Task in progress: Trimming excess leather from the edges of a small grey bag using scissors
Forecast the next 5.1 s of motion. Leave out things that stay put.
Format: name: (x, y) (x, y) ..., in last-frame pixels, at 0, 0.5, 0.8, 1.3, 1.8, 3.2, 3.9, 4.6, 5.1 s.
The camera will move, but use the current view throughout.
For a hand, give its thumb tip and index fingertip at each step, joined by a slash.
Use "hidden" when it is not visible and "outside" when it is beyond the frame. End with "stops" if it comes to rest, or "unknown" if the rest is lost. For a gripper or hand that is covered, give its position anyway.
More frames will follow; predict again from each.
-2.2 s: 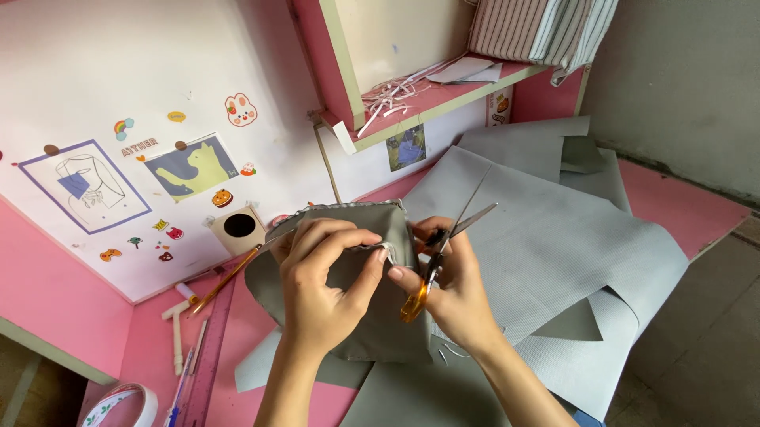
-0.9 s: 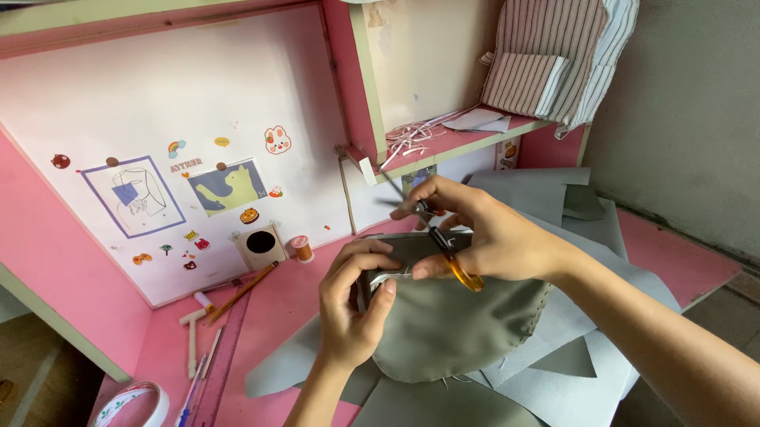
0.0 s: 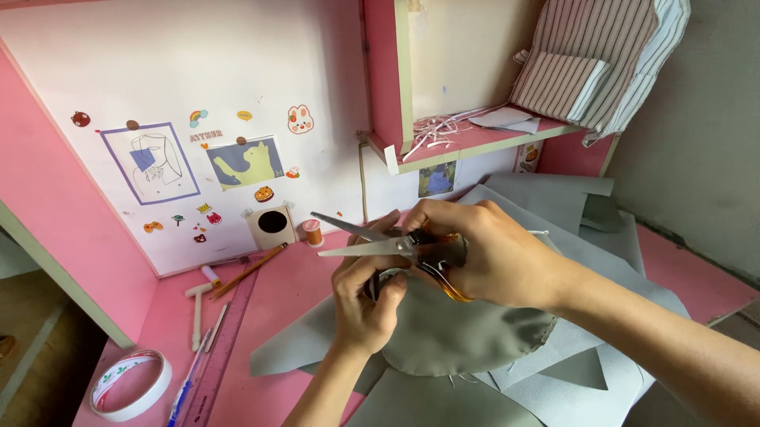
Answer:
orange-handled scissors: (417, 250) (426, 236) (466, 202) (492, 268) (468, 259) (468, 267) (465, 270) stops
left hand: (401, 274)/(413, 260) (416, 262)/(412, 253) (408, 265)/(411, 260) (404, 272)/(406, 264) (394, 266)/(391, 256) (402, 274)/(397, 270) (402, 273)/(399, 276) stops
right hand: (420, 268)/(406, 242) (425, 265)/(418, 228) (461, 238)/(453, 192) (522, 273)/(519, 255) (474, 315)/(466, 234) (464, 306)/(480, 251) (467, 313)/(477, 265) (465, 306)/(481, 266) (462, 307)/(471, 263)

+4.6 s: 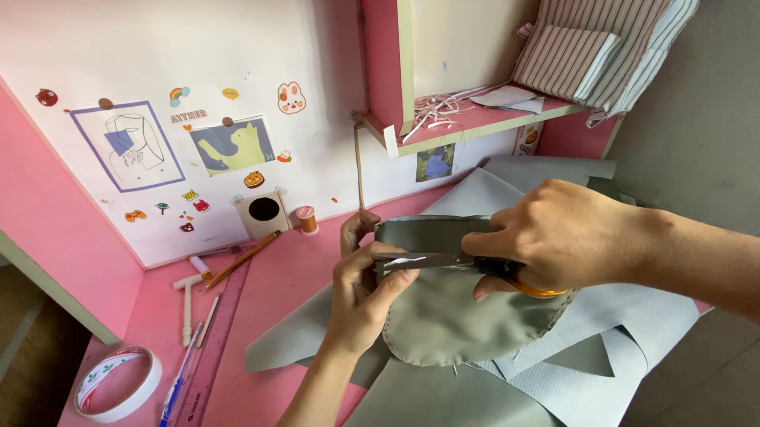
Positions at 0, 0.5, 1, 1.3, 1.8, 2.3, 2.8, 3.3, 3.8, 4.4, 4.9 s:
orange-handled scissors: (473, 263) (471, 263) (471, 263) (473, 262) (487, 246) (483, 253) (470, 254) (460, 256) (487, 255) (485, 248) (485, 247)
small grey leather bag: (464, 297) (466, 296) (467, 295) (473, 297) (479, 298) (478, 298) (473, 296) (474, 294) (486, 291) stops
left hand: (412, 265)/(410, 267) (414, 266)/(412, 266) (408, 275)/(411, 266) (370, 283)/(413, 257) (415, 263)/(420, 260) (416, 266)/(406, 254) (410, 266)/(385, 250) (409, 264)/(390, 250) (404, 263)/(381, 235) (403, 251)/(409, 251) (391, 264)/(413, 254)
right hand: (477, 298)/(493, 254) (473, 298)/(482, 251) (481, 319)/(477, 257) (486, 323)/(487, 256) (490, 300)/(504, 254) (493, 304)/(504, 251) (476, 302)/(481, 248) (469, 309)/(468, 252) (483, 308)/(517, 264) (472, 296)/(516, 257) (471, 292)/(513, 253)

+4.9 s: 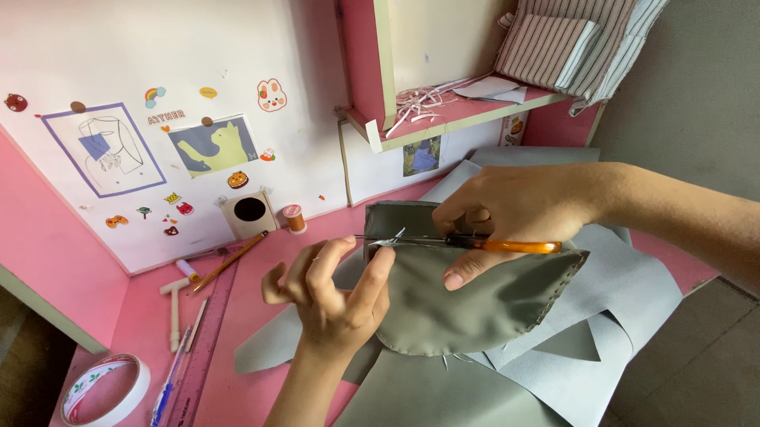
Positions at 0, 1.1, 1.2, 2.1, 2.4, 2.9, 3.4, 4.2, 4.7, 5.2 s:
orange-handled scissors: (458, 242) (467, 244) (468, 244) (444, 210) (413, 176) (394, 220) (418, 208) (385, 205) (385, 207) (401, 202)
left hand: (364, 263)/(387, 252) (365, 255)/(389, 249) (371, 255)/(393, 251) (365, 232)/(366, 234) (376, 244)/(361, 236) (374, 249)/(363, 253) (385, 253)/(371, 256) (373, 251)/(358, 262) (367, 254)/(357, 260) (367, 265)/(368, 208)
right hand: (445, 288)/(486, 247) (454, 293)/(485, 260) (456, 292)/(488, 255) (426, 254)/(447, 239) (385, 217)/(401, 182) (389, 267)/(378, 202) (389, 242)/(386, 199) (369, 262)/(369, 213) (373, 258)/(371, 210) (385, 244)/(371, 202)

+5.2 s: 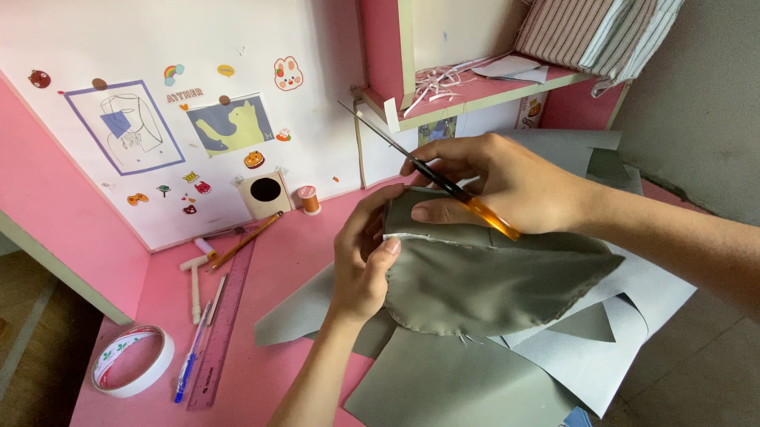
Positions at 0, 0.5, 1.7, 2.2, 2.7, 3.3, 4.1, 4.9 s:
orange-handled scissors: (435, 177) (532, 228) (541, 230) (511, 234) (485, 220) (497, 198) (477, 231) (458, 245)
small grey leather bag: (487, 267) (474, 260) (474, 263) (466, 264) (472, 265) (476, 266) (468, 268) (461, 267)
left hand: (400, 239)/(398, 183) (404, 237)/(390, 204) (399, 241)/(381, 209) (389, 242)/(368, 213) (395, 246)/(369, 216) (398, 245)/(375, 214) (393, 246)/(375, 217) (395, 251)/(373, 221)
right hand: (419, 218)/(403, 177) (548, 223)/(520, 202) (585, 212)/(531, 203) (549, 228)/(513, 214) (545, 183)/(463, 188) (542, 202)/(484, 195) (520, 250)/(460, 215) (497, 270)/(445, 228)

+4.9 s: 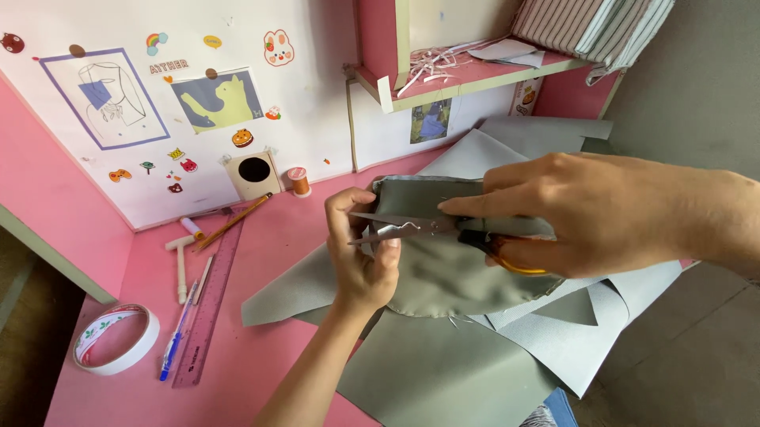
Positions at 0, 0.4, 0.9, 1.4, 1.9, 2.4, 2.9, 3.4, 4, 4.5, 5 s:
orange-handled scissors: (456, 229) (452, 232) (448, 229) (447, 230) (446, 228) (443, 220) (440, 222) (435, 220) (431, 212) (488, 161) (462, 203)
small grey leather bag: (460, 251) (462, 256) (462, 254) (463, 255) (463, 254) (468, 251) (471, 252) (473, 253) (465, 250) (476, 247) (482, 247)
right hand: (495, 255)/(443, 212) (491, 256)/(437, 211) (486, 258)/(431, 212) (488, 263)/(427, 211) (489, 256)/(427, 213) (492, 237)/(426, 205) (485, 243)/(419, 209) (478, 244)/(415, 208) (472, 221)/(412, 203) (505, 213)/(475, 137) (511, 209)/(453, 183)

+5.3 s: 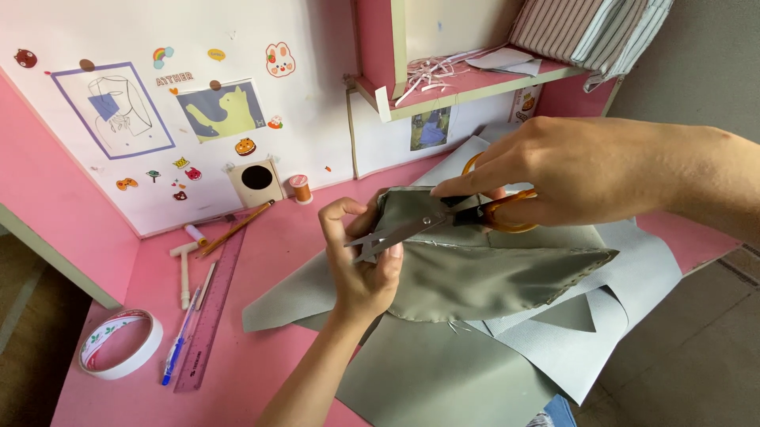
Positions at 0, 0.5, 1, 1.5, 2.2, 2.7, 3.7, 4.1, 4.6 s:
orange-handled scissors: (448, 215) (445, 217) (443, 215) (462, 212) (458, 206) (564, 174) (449, 308) (467, 304) (487, 239)
small grey leather bag: (477, 255) (478, 255) (476, 254) (473, 253) (472, 256) (381, 154) (386, 273) (385, 279) (344, 233)
left hand: (396, 240)/(363, 222) (398, 243)/(366, 221) (392, 236)/(363, 220) (389, 245)/(362, 218) (388, 234)/(358, 217) (413, 272)/(365, 229) (414, 368)/(425, 362) (395, 364)/(409, 365) (359, 287)/(356, 293)
right hand: (494, 218)/(436, 198) (498, 216)/(429, 197) (490, 220)/(425, 200) (506, 224)/(447, 193) (505, 204)/(450, 184) (566, 203)/(540, 174) (416, 352)/(425, 286) (432, 342)/(432, 306) (475, 260)/(467, 230)

